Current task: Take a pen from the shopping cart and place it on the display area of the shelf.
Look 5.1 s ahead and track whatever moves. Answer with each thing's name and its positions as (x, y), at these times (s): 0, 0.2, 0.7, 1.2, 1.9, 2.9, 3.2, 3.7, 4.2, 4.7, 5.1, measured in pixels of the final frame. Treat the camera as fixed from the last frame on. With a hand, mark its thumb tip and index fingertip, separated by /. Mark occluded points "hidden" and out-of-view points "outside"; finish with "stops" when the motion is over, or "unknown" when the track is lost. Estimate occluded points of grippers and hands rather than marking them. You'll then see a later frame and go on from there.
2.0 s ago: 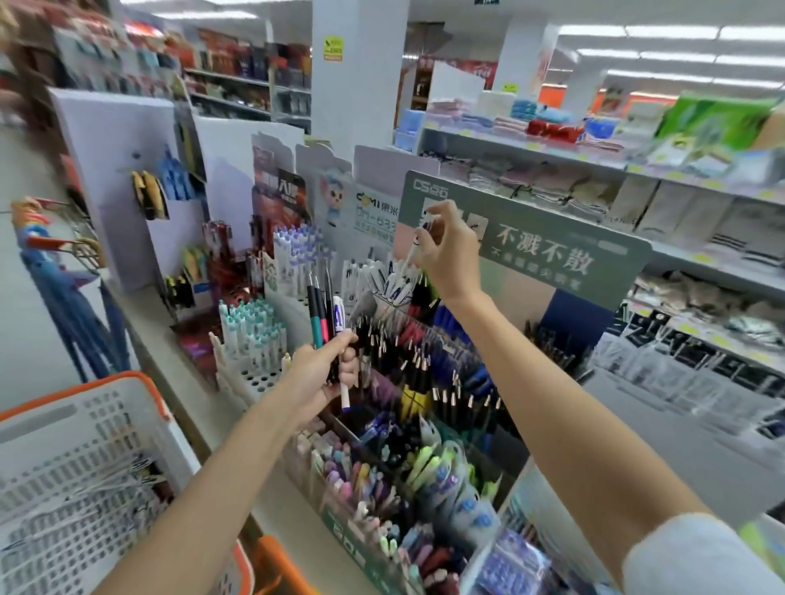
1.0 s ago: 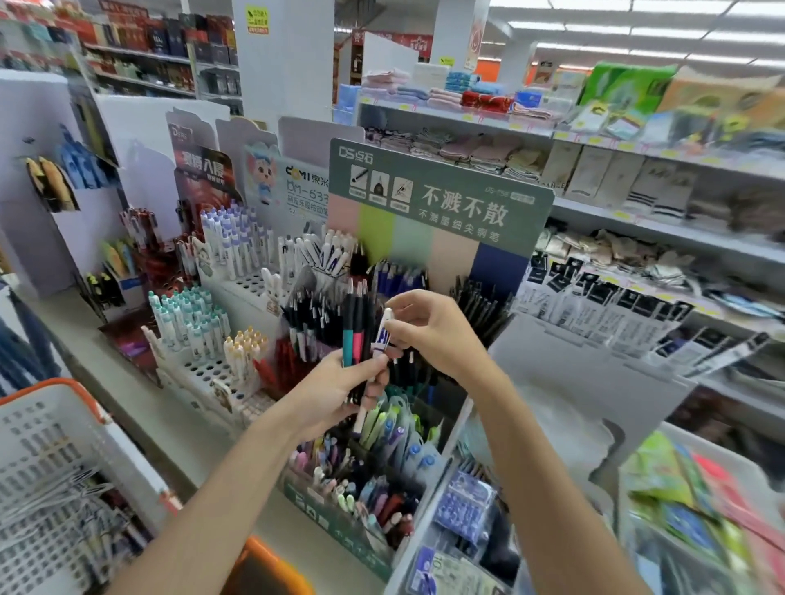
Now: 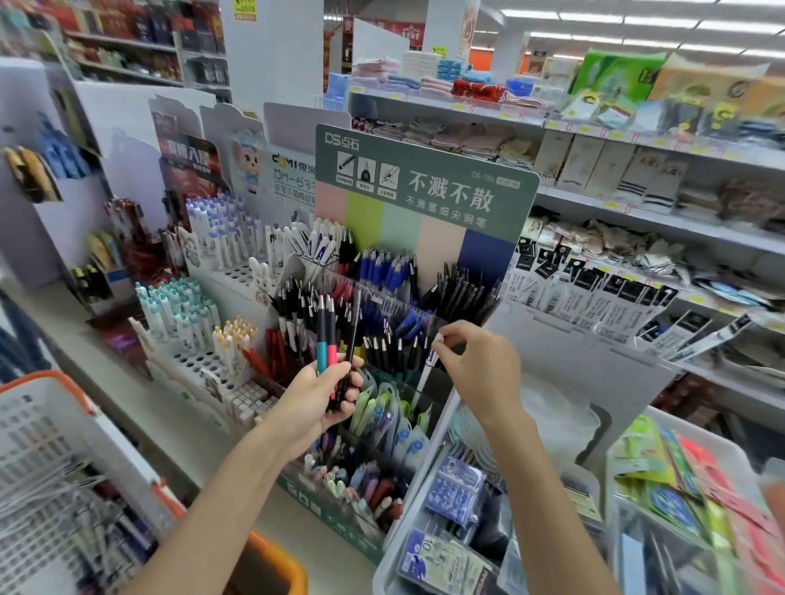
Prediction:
slim black pen: (351, 343) (353, 346) (353, 349) (413, 321) (485, 290) hidden hidden hidden hidden hidden hidden
pink pen with black grip: (332, 353) (336, 356) (333, 359) (394, 320) (381, 306) (354, 290) (356, 219) (344, 262) hidden hidden hidden
pink pen with black grip: hidden hidden hidden (384, 323) (372, 311) (323, 314) (278, 310) (281, 312) (316, 283) (350, 243) (344, 268)
teal pen with black grip: (321, 355) (325, 357) (322, 359) (375, 321) (364, 310) (313, 314) (269, 311) (270, 305) (305, 285) (266, 297) (276, 314)
left hand: (351, 364)/(363, 364) (355, 366)/(368, 365) (353, 369)/(367, 362) (406, 329)/(422, 324) (391, 319)/(408, 313) (342, 316)/(356, 305) (295, 311)/(311, 307) (278, 305)/(297, 313) (314, 286)/(331, 285) (272, 300)/(290, 292) (272, 314)/(297, 306)
right hand: (438, 337)/(437, 334) (433, 343)/(432, 339) (444, 342)/(436, 327) (428, 276)/(435, 244) (488, 258)/(495, 240) (375, 253)/(383, 238) (378, 192)/(383, 178) (357, 241)/(350, 243) (318, 241)/(322, 231) (367, 207)/(368, 198) (357, 245)/(360, 256)

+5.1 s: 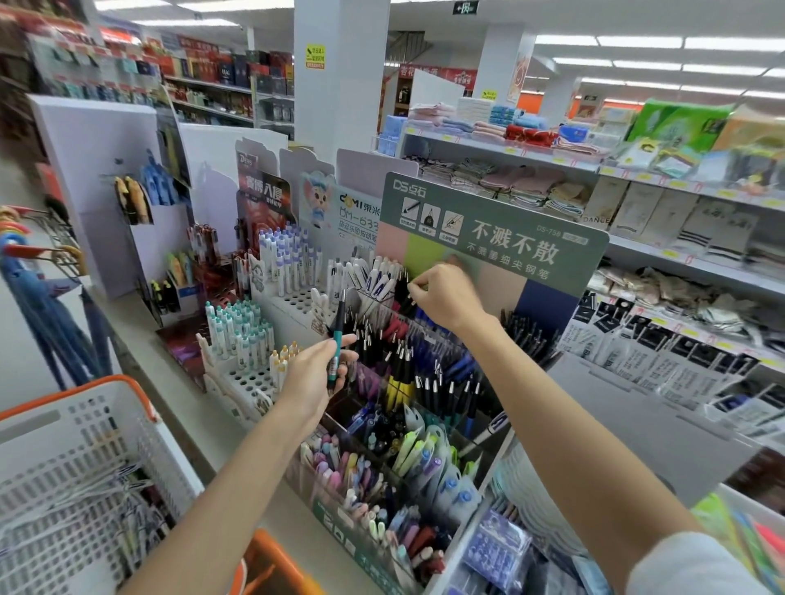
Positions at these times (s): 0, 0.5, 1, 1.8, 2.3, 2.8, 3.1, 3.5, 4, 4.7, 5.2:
teal pen with black grip: (336, 346) (408, 348) (459, 382) hidden hidden hidden hidden hidden hidden hidden hidden
white pen with black grip: hidden hidden hidden hidden hidden hidden hidden hidden hidden outside (31, 486)
left hand: (333, 346)/(356, 340) (411, 359)/(413, 344) (362, 367)/(368, 355) (323, 387)/(337, 376) (113, 549)/(130, 532) outside (126, 550)/(117, 580) (167, 538)/(122, 549) (141, 549)/(133, 560) outside (55, 493)/(83, 486)
right hand: (416, 285)/(417, 296) (431, 307)/(426, 299) (475, 338)/(470, 331) (412, 362)/(400, 345) (220, 475)/(208, 476) (206, 519)/(191, 471) (206, 526)/(192, 474) (210, 525)/(195, 475) (202, 519)/(194, 473) (100, 537)/(109, 521) (79, 521)/(107, 543)

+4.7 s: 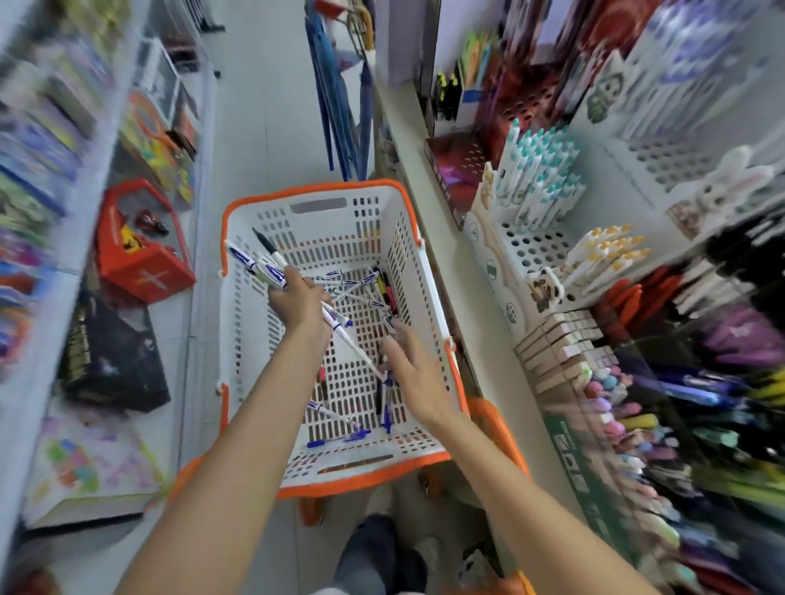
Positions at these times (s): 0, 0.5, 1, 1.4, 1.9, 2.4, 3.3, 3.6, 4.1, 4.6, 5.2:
yellow pen with black grip: hidden hidden hidden (348, 323) (356, 354) (358, 366) (370, 365) (398, 298) (370, 325) (381, 338) (460, 372)
white pen with black grip: (282, 263) (338, 274) (356, 271) (366, 308) (375, 351) (375, 365) (385, 368) (390, 370) (349, 330) (369, 337) (447, 358)
left hand: (296, 272)/(301, 283) (353, 289)/(371, 291) (378, 300)/(387, 297) (376, 335)/(388, 327) (378, 379)/(400, 363) (383, 396)/(401, 373) (386, 399)/(409, 395) (382, 397)/(395, 395) (372, 350)/(368, 350) (386, 357)/(376, 357) (451, 383)/(466, 380)
right hand: (380, 345)/(383, 330) (371, 329)/(390, 362) (428, 316)/(391, 317) (408, 283)/(382, 296) (377, 331)/(389, 306) (375, 340)/(388, 316) (385, 342)/(391, 338) (428, 274)/(433, 261) (390, 340)/(385, 318) (388, 348)/(379, 351) (437, 339)/(446, 348)

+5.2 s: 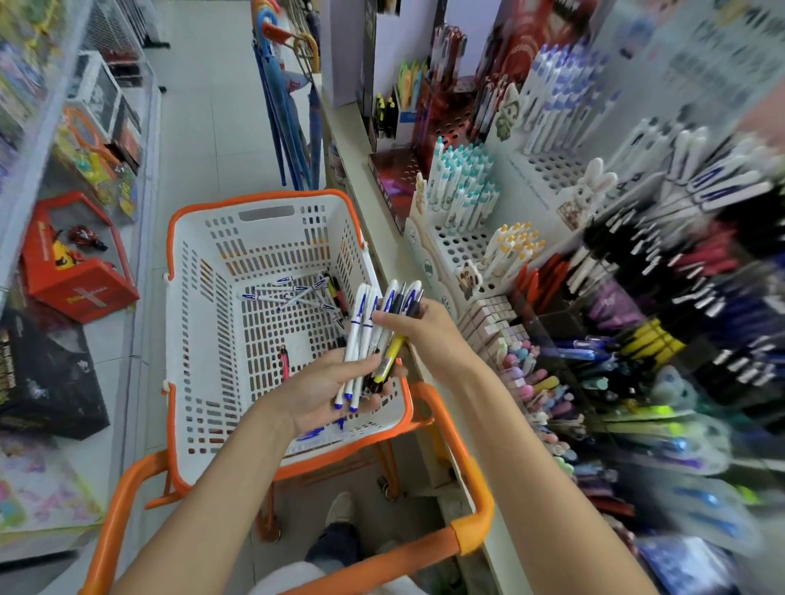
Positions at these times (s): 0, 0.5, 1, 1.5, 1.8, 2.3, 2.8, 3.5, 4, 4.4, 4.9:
yellow pen with black grip: (392, 348) (506, 344) outside (681, 342) hidden hidden hidden hidden hidden hidden hidden
white pen with black grip: (381, 337) (489, 329) (572, 286) (576, 305) (613, 327) (673, 365) (691, 386) (689, 391) (686, 399) (759, 427) outside
white pen with blue clip: hidden (506, 324) (589, 293) (593, 313) (641, 331) outside outside outside outside outside hidden
white pen with blue clip: hidden (484, 318) (560, 286) (564, 304) (608, 316) (673, 355) (687, 374) (684, 377) (684, 384) (746, 409) (726, 403)
white pen with blue clip: (364, 348) (468, 336) (548, 298) (551, 314) (587, 328) (646, 366) (661, 385) (657, 387) (657, 394) (718, 413) (697, 408)
white pen with blue clip: (351, 345) (456, 333) (534, 295) (538, 311) (569, 325) (630, 360) (646, 381) (642, 382) (641, 389) (696, 405) (677, 400)
left hand: (385, 358)/(400, 356) (493, 357)/(498, 348) (575, 320)/(588, 315) (578, 339)/(589, 329) (614, 359)/(627, 349) (672, 396)/(691, 390) (686, 416)/(707, 415) (682, 419)/(702, 413) (680, 427)/(700, 420) (744, 450)/(756, 449) (715, 431)/(732, 433)
right hand: (372, 320)/(380, 328) (532, 317)/(551, 288) outside (709, 303)/(712, 292) outside outside outside outside outside outside outside

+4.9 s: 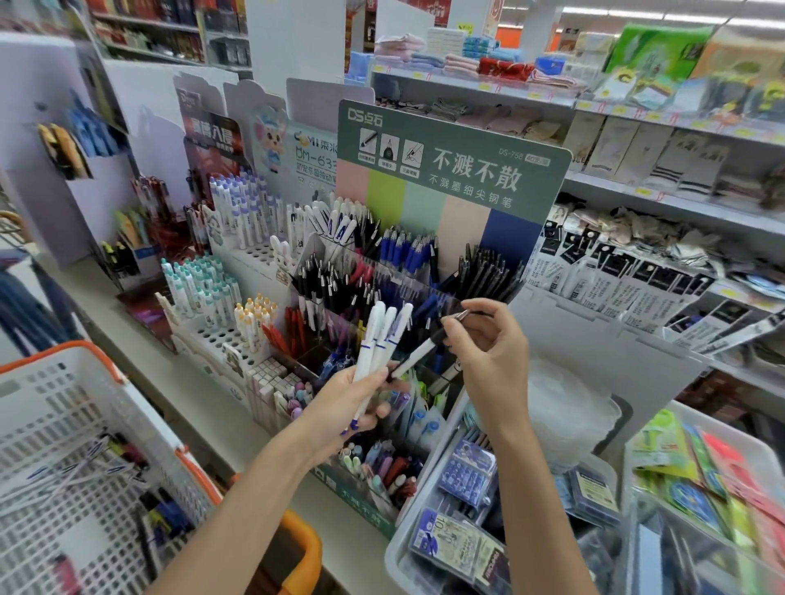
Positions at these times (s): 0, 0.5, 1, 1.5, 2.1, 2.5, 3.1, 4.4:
white pen with black grip: (418, 352) (324, 255) (313, 288) (305, 304) (309, 306) hidden hidden hidden
white pen with blue clip: (386, 351) (279, 334) (260, 336) (244, 337) (239, 334) (249, 327) (399, 347) (460, 371)
white pen with blue clip: hidden hidden hidden hidden hidden (239, 340) (388, 351) (368, 345)
white pen with blue clip: (375, 363) (272, 349) (253, 350) (238, 352) (233, 349) (244, 346) (382, 355) (362, 349)
white pen with blue clip: (363, 364) (264, 353) (244, 355) (229, 356) (224, 353) (233, 350) (375, 355) (356, 350)
left hand: (387, 371)/(402, 367) (285, 346)/(301, 343) (267, 348)/(283, 347) (252, 349)/(268, 345) (247, 346)/(263, 343) (258, 342)/(273, 336) (400, 361)/(418, 365) (378, 355)/(395, 358)
right hand: (447, 323)/(457, 310) (335, 230)/(338, 213) (317, 254)/(315, 264) (288, 257)/(300, 265) (313, 256)/(311, 254) (325, 223)/(324, 231) (417, 307)/(419, 294) (472, 346)/(472, 345)

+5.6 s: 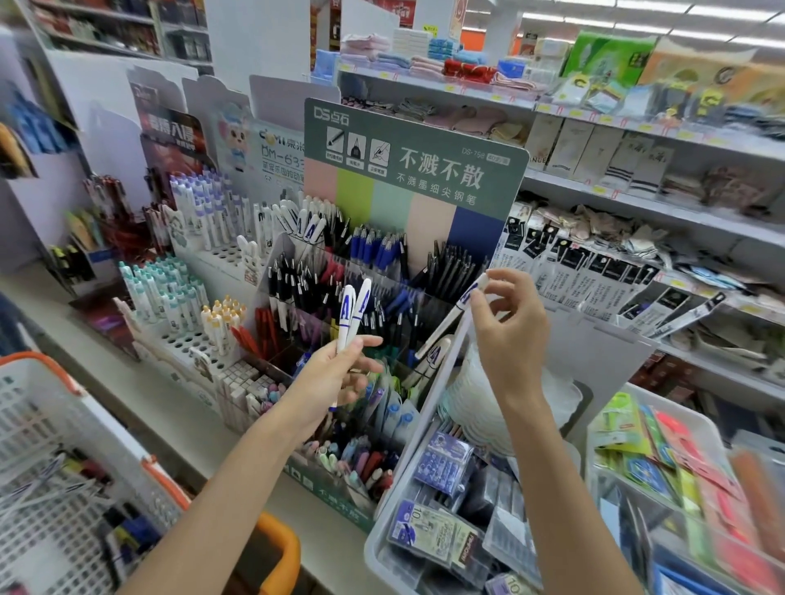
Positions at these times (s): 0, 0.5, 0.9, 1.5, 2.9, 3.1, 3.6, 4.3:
white pen with blue clip: (449, 319) (442, 337) (429, 363) hidden hidden hidden hidden hidden
white pen with blue clip: (350, 339) (351, 337) (351, 341) (384, 330) (426, 360) (418, 366) (418, 366) hidden
white pen with blue clip: (341, 346) (343, 345) (342, 348) (372, 336) (341, 346) (353, 342) (404, 324) (417, 364)
left hand: (360, 339)/(381, 342) (360, 340)/(379, 345) (360, 344)/(378, 348) (383, 330)/(410, 348) (347, 330)/(374, 353) (360, 336)/(373, 361) (357, 333)/(372, 329) (327, 352)/(337, 341)
right hand: (476, 291)/(484, 278) (464, 317)/(471, 304) (436, 346)/(438, 343) (427, 307)/(434, 280) (434, 332)/(431, 329) (449, 315)/(442, 303) (434, 297)/(440, 283) (426, 332)/(421, 333)

